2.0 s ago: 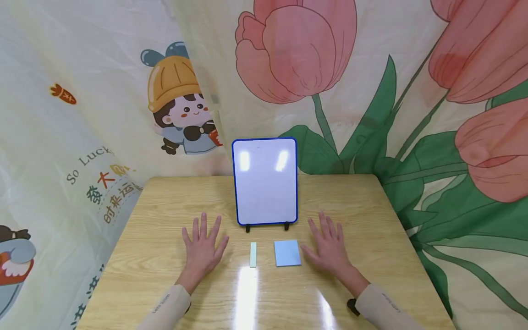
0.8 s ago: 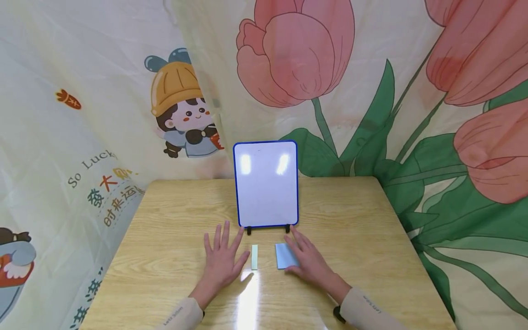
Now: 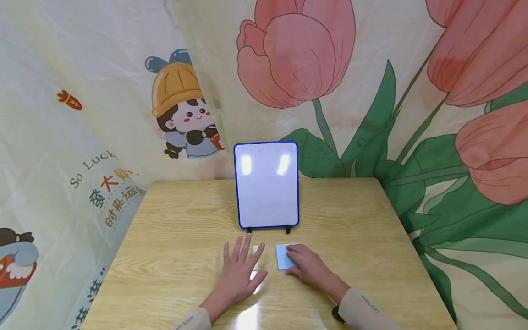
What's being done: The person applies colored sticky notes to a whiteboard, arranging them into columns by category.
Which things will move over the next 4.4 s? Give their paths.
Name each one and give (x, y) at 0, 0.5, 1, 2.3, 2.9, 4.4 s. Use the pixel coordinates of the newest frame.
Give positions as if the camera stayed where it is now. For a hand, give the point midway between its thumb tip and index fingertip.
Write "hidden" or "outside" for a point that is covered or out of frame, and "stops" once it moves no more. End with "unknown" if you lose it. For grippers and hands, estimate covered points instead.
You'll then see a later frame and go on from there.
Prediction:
blue square sticky note: (288, 257) (288, 255) (287, 252) (287, 248) (287, 247) (293, 237)
left hand: (263, 259) (272, 268) (282, 285) (295, 282) (293, 277) unknown
right hand: (284, 264) (285, 264) (286, 260) (285, 249) (286, 247) (294, 232)

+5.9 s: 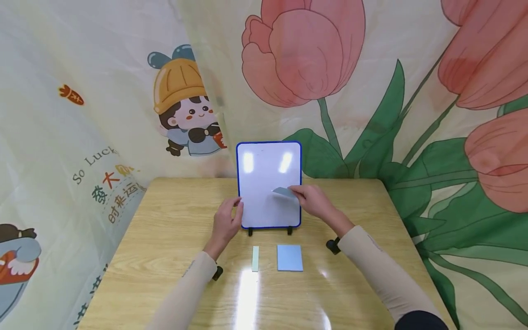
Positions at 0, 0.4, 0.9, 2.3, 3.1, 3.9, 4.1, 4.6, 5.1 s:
blue square sticky note: (285, 192) (275, 179) (256, 162) (252, 168) stops
left hand: (241, 202) (235, 171) (232, 160) (237, 155) stops
right hand: (289, 192) (278, 178) (260, 164) (250, 174) (250, 176) (243, 174) (243, 174) (250, 174) (250, 175)

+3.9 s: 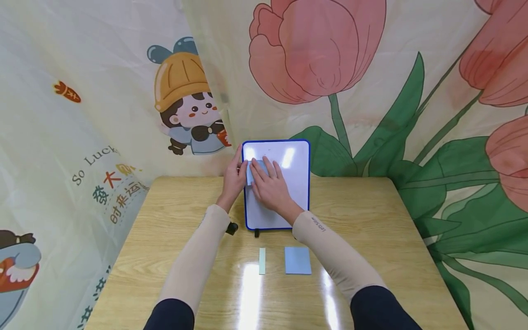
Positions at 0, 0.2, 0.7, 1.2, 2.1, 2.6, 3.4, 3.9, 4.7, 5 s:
left hand: (242, 152) (242, 152) (242, 151) (242, 152) (242, 152) (239, 163) (230, 207) (228, 223) (235, 237) (240, 242)

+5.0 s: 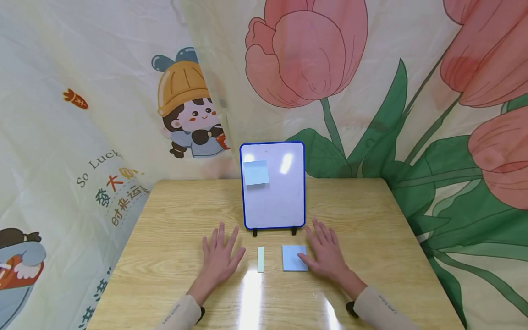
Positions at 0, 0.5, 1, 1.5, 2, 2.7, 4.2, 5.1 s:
blue square sticky note: (295, 258) (295, 258) (295, 258) (294, 255) (294, 253) (293, 252) (295, 248) (295, 243)
left hand: (238, 240) (256, 252) (277, 266) (287, 273) (301, 296) (302, 285) stops
right hand: (301, 242) (293, 263) (294, 267) (296, 262) (297, 255) (296, 255) (298, 248) (300, 240)

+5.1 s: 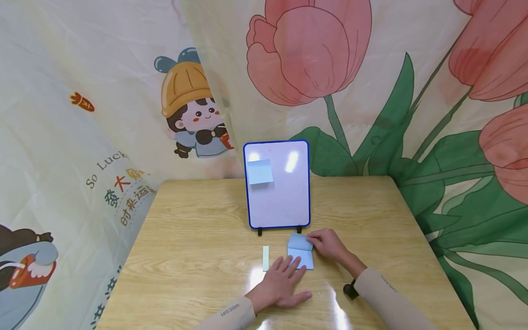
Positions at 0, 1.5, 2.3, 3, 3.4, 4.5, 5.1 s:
blue square sticky note: (300, 242) (304, 235) (312, 224) (312, 225) (310, 224) (276, 202) (261, 190)
right hand: (304, 240) (311, 233) (320, 226) (320, 225) (318, 224) (283, 203) (268, 194)

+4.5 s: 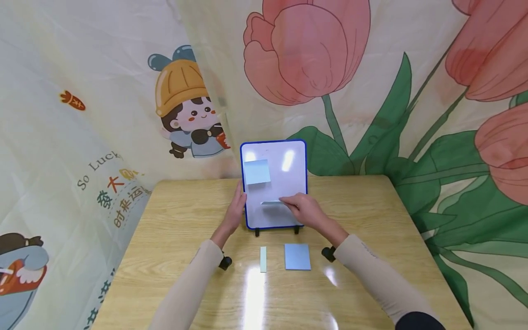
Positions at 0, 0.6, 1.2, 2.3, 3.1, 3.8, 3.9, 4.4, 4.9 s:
blue square sticky note: (273, 203) (258, 191) (259, 195) (259, 200) stops
right hand: (280, 204) (265, 194) (264, 199) (264, 208) (253, 210) (248, 209) (249, 208) (255, 206) (262, 205)

